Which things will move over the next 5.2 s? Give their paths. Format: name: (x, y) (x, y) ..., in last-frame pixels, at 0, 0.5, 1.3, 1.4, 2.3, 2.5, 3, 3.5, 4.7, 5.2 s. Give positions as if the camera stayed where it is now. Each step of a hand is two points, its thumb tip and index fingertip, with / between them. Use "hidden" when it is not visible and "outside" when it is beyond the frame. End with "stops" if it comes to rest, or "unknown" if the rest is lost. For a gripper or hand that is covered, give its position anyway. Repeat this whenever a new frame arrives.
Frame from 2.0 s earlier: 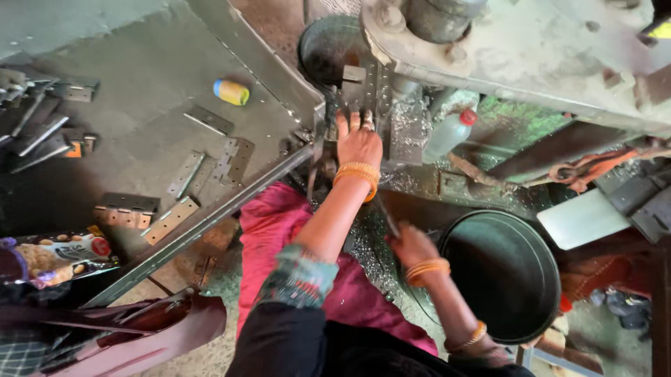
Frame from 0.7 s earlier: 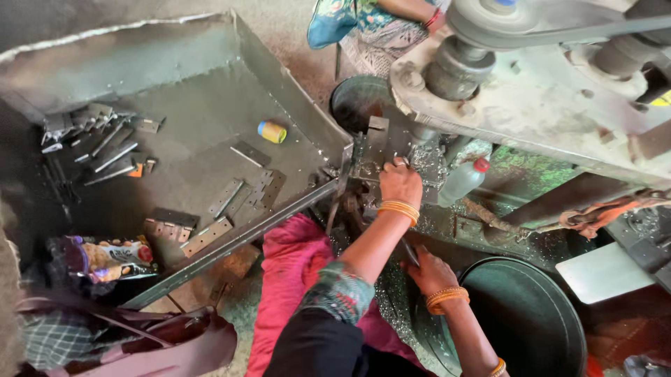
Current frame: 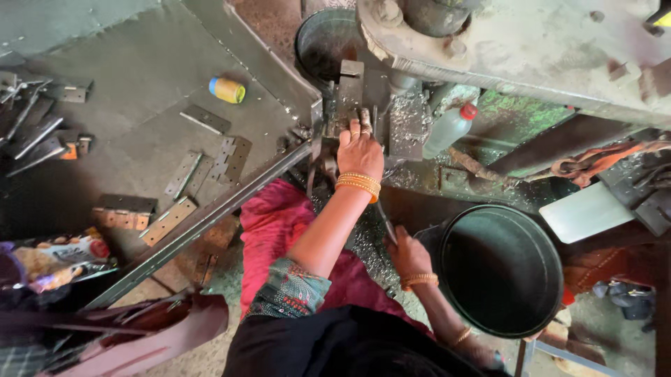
bent metal lever handle: (383, 215) (384, 214) (382, 220) (388, 216) (373, 212) (377, 210) (386, 200) (378, 212) (382, 207) (389, 216)
dark steel hinge with holes: (232, 159) (232, 159) (232, 159) (232, 159) (207, 171) (306, 144) (374, 101) (370, 93) hidden hidden
left hand: (371, 148)/(367, 141) (369, 137)/(367, 129) (363, 138)/(364, 120) (337, 162)/(339, 152) (215, 174)/(195, 164) (299, 161)/(301, 141) (369, 153)/(367, 152) (368, 147)/(366, 146) (374, 187)/(360, 156) (382, 163)/(372, 160)
right hand: (390, 235)/(401, 232) (385, 234)/(399, 231) (389, 249)/(401, 247) (389, 248)/(401, 247) (386, 247)/(395, 247) (383, 246)/(394, 244) (388, 232)/(402, 226) (388, 236)/(397, 231) (391, 237)/(403, 226) (385, 237)/(399, 219)

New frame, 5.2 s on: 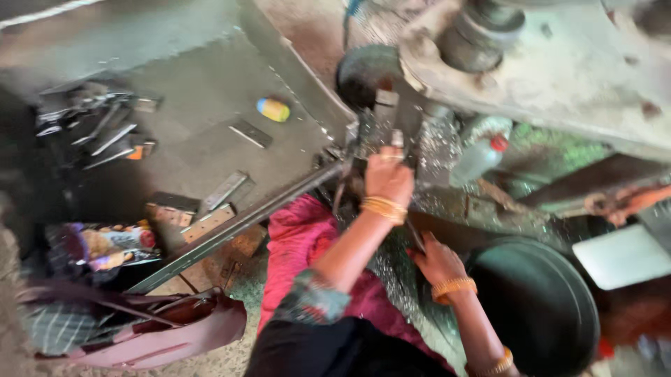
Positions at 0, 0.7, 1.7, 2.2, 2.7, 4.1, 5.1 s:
bent metal lever handle: (410, 228) (401, 230) (398, 233) (407, 224) (401, 234) (425, 211) (414, 222)
folded dark steel hinge: (251, 133) (251, 133) (251, 133) (251, 133) (255, 149) (381, 203) (405, 133)
left hand: (408, 176)/(399, 173) (397, 168)/(395, 159) (400, 155)/(396, 145) (387, 165)/(385, 149) (253, 149)/(254, 137) (384, 199)/(379, 188) (405, 176)/(398, 175)
right hand: (405, 248)/(420, 233) (405, 258)/(417, 256) (403, 252)/(417, 252) (409, 262)/(417, 256) (407, 271)/(418, 265) (383, 213)/(382, 195) (423, 246)/(430, 234)

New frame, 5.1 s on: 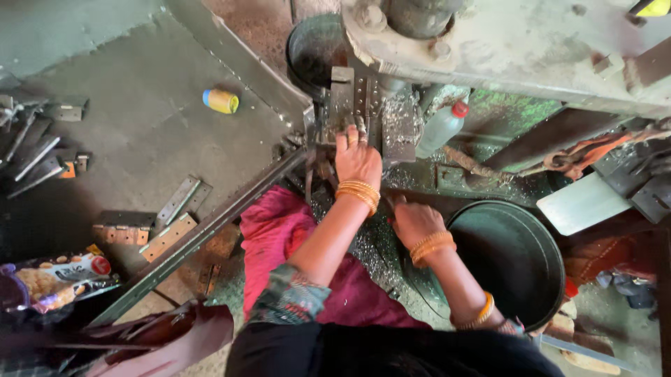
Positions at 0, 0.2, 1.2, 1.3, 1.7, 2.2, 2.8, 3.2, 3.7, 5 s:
bent metal lever handle: (386, 199) (382, 210) (380, 206) (381, 197) (376, 191) (378, 202) (373, 209) (377, 213) (379, 210) (369, 189)
folded dark steel hinge: (364, 110) (365, 96) hidden hidden hidden hidden hidden hidden hidden hidden
shiny coppery steel hinge: (169, 238) (169, 238) (169, 238) (169, 238) (169, 238) (169, 238) (169, 238) (169, 238) (169, 238) (136, 253)
left hand: (370, 154)/(364, 154) (372, 141)/(365, 144) (364, 129)/(363, 119) (364, 124)/(363, 113) (366, 136)/(356, 125) (379, 134)/(375, 131) (364, 143)/(357, 132) (372, 136)/(364, 126) (365, 128)/(363, 114) (165, 226)/(164, 218)
right hand: (397, 221)/(402, 208) (389, 234)/(400, 224) (385, 235)/(398, 232) (385, 234)/(397, 230) (386, 224)/(399, 215) (380, 225)/(397, 215) (383, 234)/(396, 229) (385, 235)/(397, 230) (386, 233)/(397, 228) (392, 220)/(406, 207)

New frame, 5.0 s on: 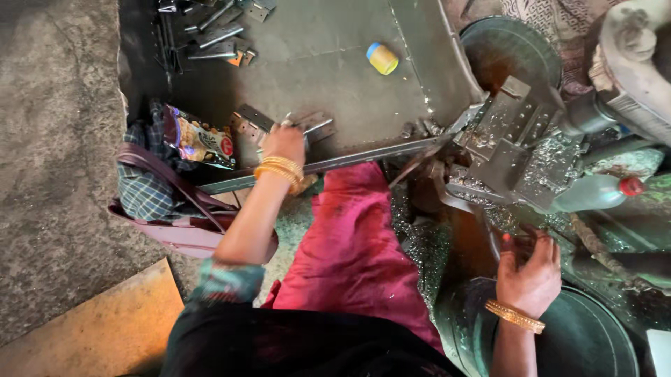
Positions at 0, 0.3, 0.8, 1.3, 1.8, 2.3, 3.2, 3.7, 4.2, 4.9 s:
bent metal lever handle: (477, 213) (477, 213) (477, 213) (477, 213) (475, 208) (479, 218) (470, 223) (463, 224) (470, 225) (451, 206)
shiny coppery steel hinge: (266, 147) (338, 121) (479, 176) (492, 210) (542, 140) (554, 126) (559, 121) (560, 115) (552, 124) hidden
open grey steel hinge: (312, 128) (342, 106) (361, 116) stops
left hand: (298, 136)/(299, 130) (340, 128)/(330, 109) (425, 181)/(447, 162) (444, 182)/(448, 174) (500, 172)/(496, 152) (509, 182)/(499, 168) (511, 169)/(509, 158) (515, 166)/(510, 154) (515, 155)/(516, 144) (515, 139)/(528, 122)
right hand: (508, 237)/(530, 233) (498, 232)/(516, 222) (461, 211)/(475, 173) (476, 219)/(485, 196) (516, 244)/(523, 233) (500, 244)/(514, 240) (481, 255)/(494, 258) (473, 257)/(489, 258) (469, 261)/(485, 266) (469, 257)/(484, 259)

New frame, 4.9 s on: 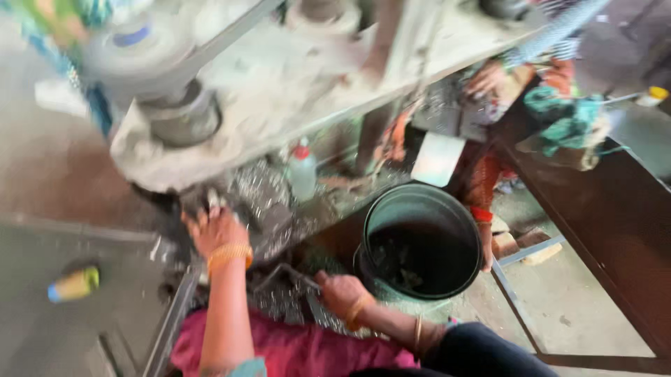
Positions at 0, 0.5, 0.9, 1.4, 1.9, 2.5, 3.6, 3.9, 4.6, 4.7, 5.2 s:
bent metal lever handle: (285, 268) (284, 256) (290, 256) (294, 267) (301, 273) (304, 273) (279, 284) (282, 285) (306, 283) (303, 274) (310, 275)
open grey steel hinge: (113, 356) (113, 356) (113, 356) (113, 356) (113, 356) (113, 356) (115, 367) (124, 354) (242, 224) (238, 214) (231, 204)
left hand: (232, 218)/(225, 200) (250, 232)/(244, 215) (263, 245)/(251, 242) (248, 236)/(239, 226) (243, 229)/(239, 221) (245, 230)/(240, 221) (142, 373)/outside (137, 357)/(106, 367) (267, 262)/(261, 258) (261, 259)/(257, 254) (258, 248)/(255, 245)
right hand: (319, 296)/(328, 282) (297, 264)/(302, 254) (309, 284)/(316, 262) (315, 295)/(327, 275) (322, 291)/(332, 278) (325, 298)/(332, 283) (310, 290)/(315, 267) (304, 291)/(309, 272) (315, 299)/(316, 269) (316, 298)/(321, 272) (327, 300)/(336, 289)

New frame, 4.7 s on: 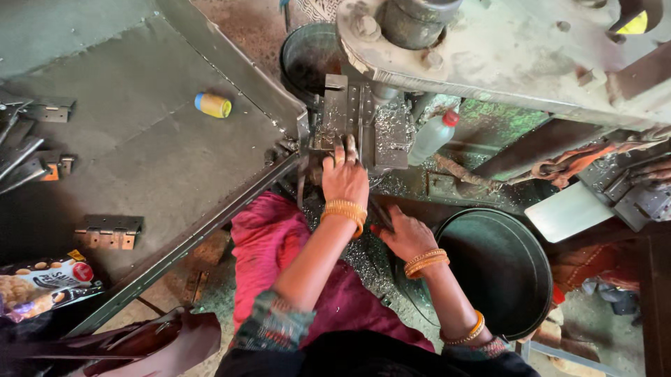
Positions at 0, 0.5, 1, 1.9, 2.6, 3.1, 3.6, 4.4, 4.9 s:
bent metal lever handle: (375, 206) (374, 213) (369, 214) (372, 205) (379, 197) (370, 227) (363, 205) stops
open grey steel hinge: (360, 120) (359, 109) (356, 105) hidden hidden hidden hidden hidden hidden
left hand: (355, 170)/(351, 164) (356, 159)/(353, 156) (353, 140)/(351, 135) (342, 188)/(346, 179) (370, 163)/(357, 151) (367, 164)/(354, 148) (360, 152)/(358, 142) (351, 137)/(348, 124) (366, 122)/(363, 112)
right hand: (376, 232)/(390, 215) (378, 240)/(389, 238) (378, 245)/(391, 242) (389, 208)/(401, 195) (394, 212)/(406, 199) (376, 262)/(388, 253) (381, 239)/(388, 235) (380, 239)/(391, 239) (382, 245)/(394, 238)

